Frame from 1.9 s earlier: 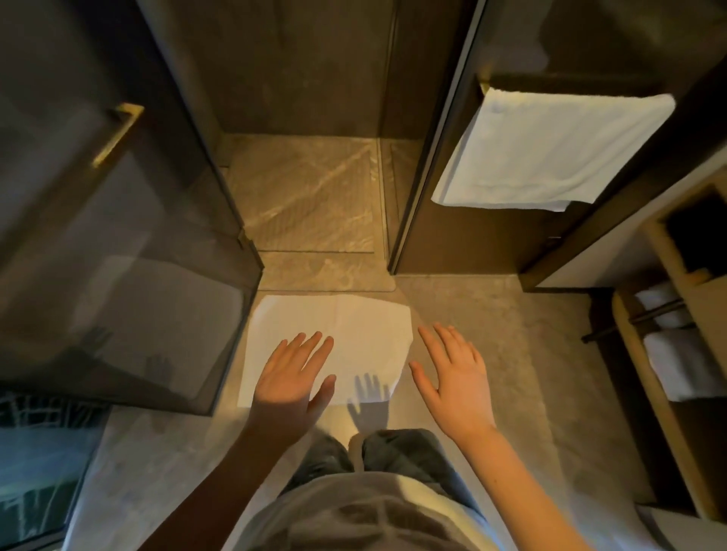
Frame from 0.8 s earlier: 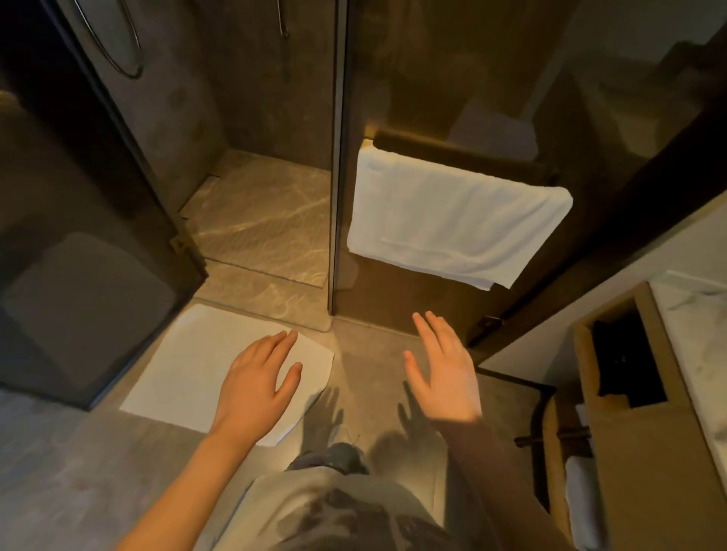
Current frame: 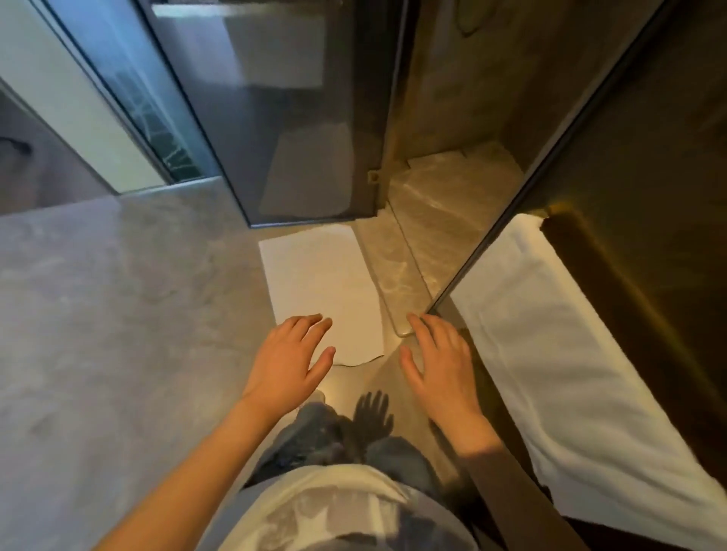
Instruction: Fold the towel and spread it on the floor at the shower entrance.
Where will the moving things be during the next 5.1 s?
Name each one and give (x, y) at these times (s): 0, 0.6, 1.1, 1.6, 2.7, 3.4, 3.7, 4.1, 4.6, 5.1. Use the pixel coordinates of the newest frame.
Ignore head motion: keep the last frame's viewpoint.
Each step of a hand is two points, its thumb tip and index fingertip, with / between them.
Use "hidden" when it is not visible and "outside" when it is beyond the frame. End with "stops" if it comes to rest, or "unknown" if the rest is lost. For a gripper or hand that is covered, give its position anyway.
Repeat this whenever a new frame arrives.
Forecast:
white bath mat towel: (323, 293) (323, 293) (323, 293) (323, 293) (324, 304) (322, 305) stops
left hand: (333, 344)/(329, 325) (304, 375)/(296, 362) (312, 330)/(309, 319) (312, 340)/(309, 328) (297, 353)/(296, 342) (306, 364)/(304, 352) (325, 348)/(327, 336) (355, 343)/(359, 331) stops
right hand: (404, 342)/(411, 316) (372, 344)/(373, 327) (351, 317)/(352, 307) (334, 337)/(332, 326) (313, 360)/(312, 352) (314, 361)/(314, 349) (359, 341)/(363, 329) (372, 338)/(379, 329) (365, 336)/(371, 329) (387, 338)/(386, 339)

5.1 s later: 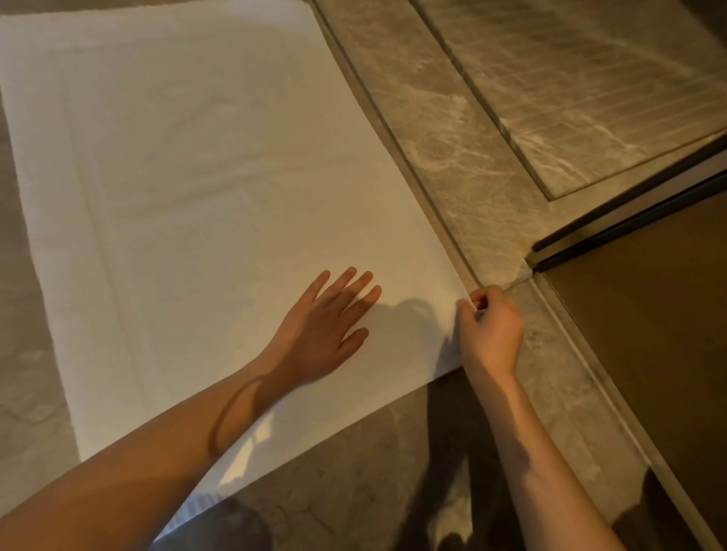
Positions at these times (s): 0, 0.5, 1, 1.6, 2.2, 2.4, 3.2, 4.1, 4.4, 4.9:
white bath mat towel: (216, 204) (225, 209) (247, 213) stops
left hand: (365, 327)/(372, 289) (278, 315)/(268, 272) (268, 349)/(264, 308) (160, 443)/(132, 394) (189, 313)/(169, 273) (165, 324)/(136, 285) (127, 264)/(106, 230) (126, 253)/(110, 222) (108, 261)/(85, 224) (237, 352)/(231, 312)
right hand: (465, 300)/(466, 305) (316, 300)/(320, 263) (287, 323)/(291, 282) (417, 332)/(424, 292) (305, 271)/(304, 236) (380, 258)/(387, 225) (325, 210)/(329, 178) (279, 204)/(282, 171) (358, 194)/(364, 166) (250, 326)/(244, 290)

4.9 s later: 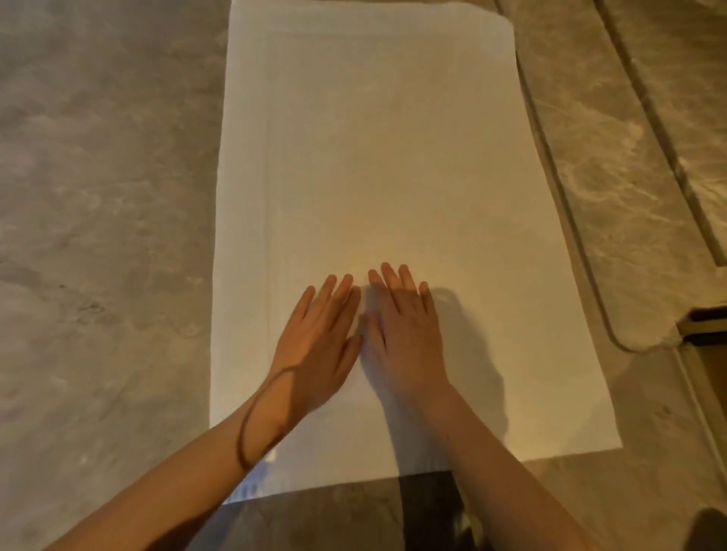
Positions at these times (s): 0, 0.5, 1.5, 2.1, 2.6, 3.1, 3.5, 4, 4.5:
left hand: (355, 331)/(356, 291) (313, 350)/(312, 305) unknown
right hand: (371, 310)/(372, 274) (416, 342)/(412, 301) unknown

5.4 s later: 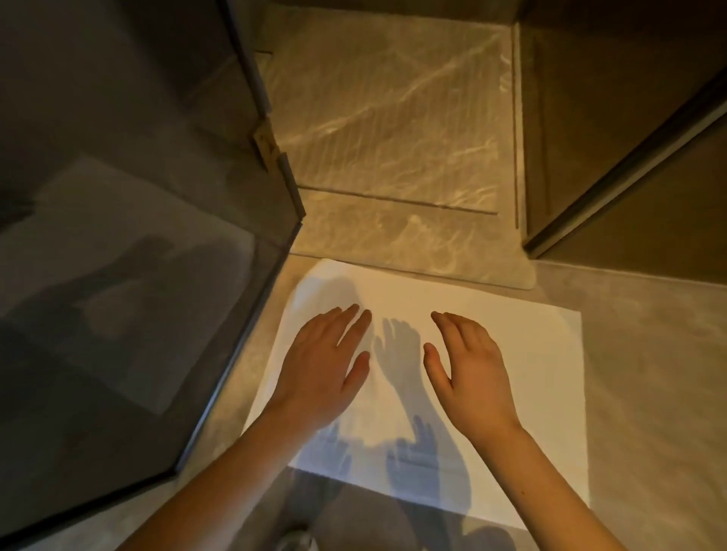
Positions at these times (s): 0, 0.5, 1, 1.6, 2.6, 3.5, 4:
white bath mat towel: (426, 384) (426, 384) (426, 384) (411, 366) (400, 367) (403, 369) (391, 370)
left hand: (368, 352)/(365, 320) (353, 338)/(356, 317) (350, 341)/(353, 319) (312, 297)/(310, 277) (312, 291)/(312, 279) (315, 301)/(313, 280) (325, 298)/(324, 277)
right hand: (430, 346)/(434, 321) (372, 332)/(374, 312) (373, 335)/(373, 313) (372, 336)/(373, 313) (372, 335)/(374, 313) (368, 333)/(367, 311) (350, 300)/(356, 279)

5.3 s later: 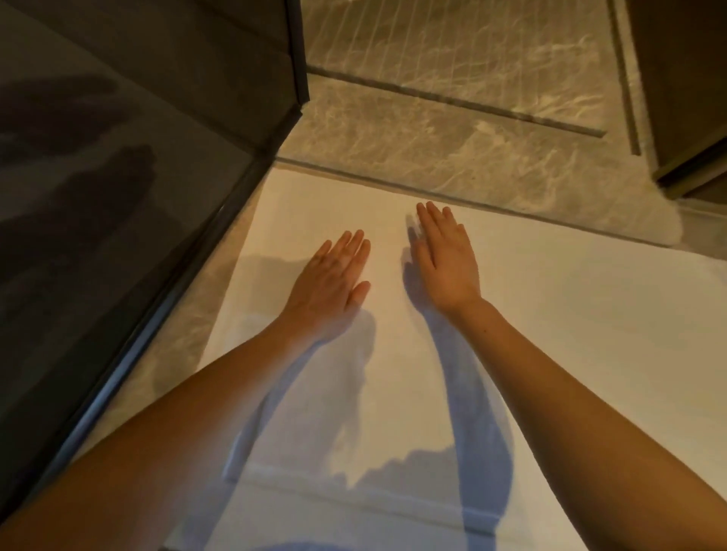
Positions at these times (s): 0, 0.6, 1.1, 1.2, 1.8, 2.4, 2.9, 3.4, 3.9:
left hand: (364, 279)/(362, 241) (431, 272)/(442, 242) (426, 318)/(429, 278) (426, 344)/(430, 304) (476, 380)/(483, 332) (351, 363)/(341, 317) (276, 411)/(274, 360) (326, 482)/(332, 424) (295, 465)/(293, 408)
right hand: (419, 239)/(422, 210) (464, 278)/(478, 246) (461, 278)/(476, 245) (462, 278)/(478, 246) (503, 335)/(513, 299) (513, 375)/(528, 340) (404, 397)/(416, 353) (402, 398)/(416, 352) (360, 434)/(371, 384)

